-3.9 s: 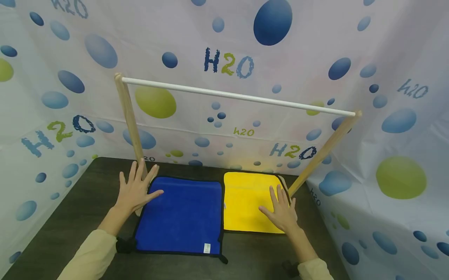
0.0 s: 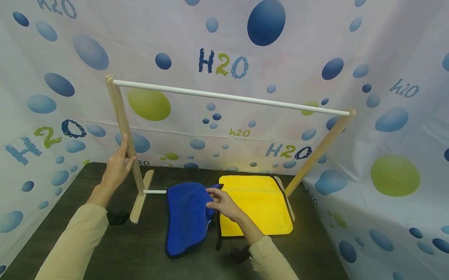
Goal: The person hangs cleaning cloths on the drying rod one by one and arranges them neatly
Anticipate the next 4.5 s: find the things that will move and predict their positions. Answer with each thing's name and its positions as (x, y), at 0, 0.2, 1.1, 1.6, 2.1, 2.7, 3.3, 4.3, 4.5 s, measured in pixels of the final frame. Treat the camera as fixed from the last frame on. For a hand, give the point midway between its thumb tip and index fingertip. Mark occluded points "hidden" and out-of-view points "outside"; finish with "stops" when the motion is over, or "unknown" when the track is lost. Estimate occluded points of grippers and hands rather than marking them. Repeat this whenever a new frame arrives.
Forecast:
blue cleaning cloth: (188, 215) (195, 211) (203, 185) (202, 178) (203, 159) (198, 133) (189, 105) (204, 99) (208, 104)
right hand: (204, 199) (206, 195) (212, 170) (214, 156) (214, 135) (212, 98) (208, 63) (226, 52) (227, 57)

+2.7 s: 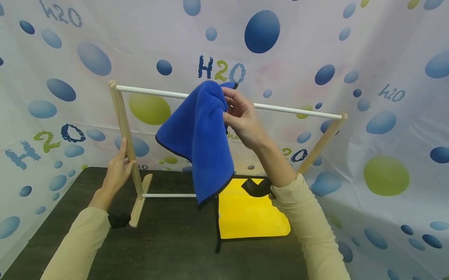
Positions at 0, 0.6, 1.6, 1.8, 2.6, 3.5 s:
blue cleaning cloth: (201, 134) (192, 108) (205, 103) (209, 108) (212, 113) (212, 113)
left hand: (127, 151) (127, 150) (128, 150) (128, 150) (127, 151) (172, 145)
right hand: (213, 101) (210, 69) (224, 59) (226, 63) (231, 74) (231, 74)

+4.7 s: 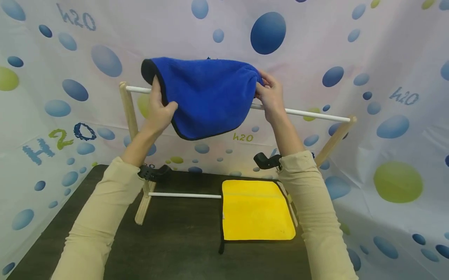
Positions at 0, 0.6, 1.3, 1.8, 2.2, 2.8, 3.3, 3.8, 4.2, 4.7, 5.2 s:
blue cleaning cloth: (205, 93) (190, 87) (185, 108) (182, 110) (183, 112) (182, 114) (186, 118) (192, 120) (190, 124) (189, 126) (183, 115)
left hand: (168, 83) (146, 67) (147, 88) (140, 94) (141, 97) (139, 99) (137, 97) (132, 95) (133, 105) (135, 109) (124, 93)
right hand: (252, 75) (246, 74) (242, 99) (249, 104) (253, 112) (242, 121) (251, 109) (252, 106) (244, 124) (241, 126) (238, 109)

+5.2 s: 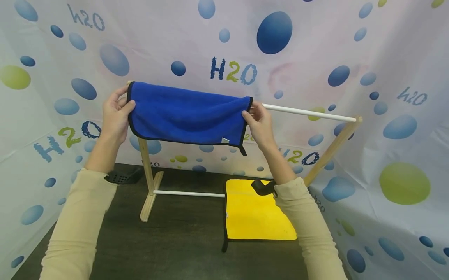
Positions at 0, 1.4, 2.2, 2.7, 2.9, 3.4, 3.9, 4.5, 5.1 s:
left hand: (132, 92) (139, 114) (142, 122) (143, 123) (143, 123) (140, 128) (134, 139) (141, 144) (143, 150)
right hand: (243, 107) (242, 121) (243, 130) (240, 134) (240, 134) (242, 136) (246, 144) (250, 163) (255, 175)

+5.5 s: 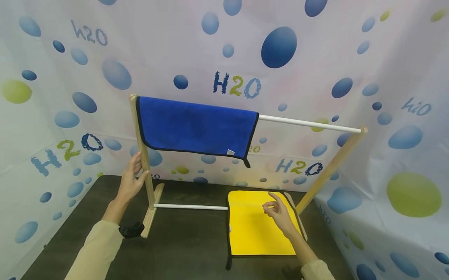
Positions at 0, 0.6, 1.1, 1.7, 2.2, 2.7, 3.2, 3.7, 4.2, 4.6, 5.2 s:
yellow cleaning cloth: (262, 222) (262, 222) (262, 222) (262, 222) (261, 221) (258, 217) (273, 211) (287, 205) (302, 192) (322, 174) (344, 145)
right hand: (266, 200) (273, 211) (279, 218) (280, 228) (277, 226) (278, 210) (290, 200) (304, 190) (325, 175) (354, 157) (383, 120)

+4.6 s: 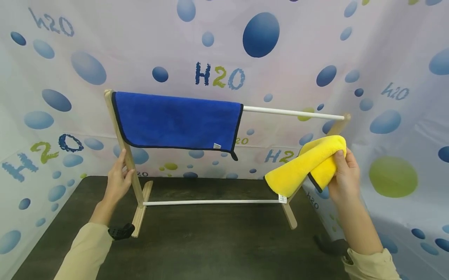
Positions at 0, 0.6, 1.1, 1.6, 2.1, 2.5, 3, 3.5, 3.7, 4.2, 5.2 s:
yellow cleaning cloth: (307, 164) (327, 135) (317, 100) (300, 71) (301, 57) (288, 89) (292, 109) (292, 125) (292, 127) (287, 130) (285, 130)
left hand: (127, 160) (127, 160) (127, 160) (126, 160) (126, 161) (126, 161) (126, 161) (126, 160) (126, 160) (126, 161) (225, 151)
right hand: (338, 146) (364, 108) (357, 65) (339, 34) (339, 20) (319, 47) (318, 82) (323, 107) (323, 109) (316, 119) (311, 123)

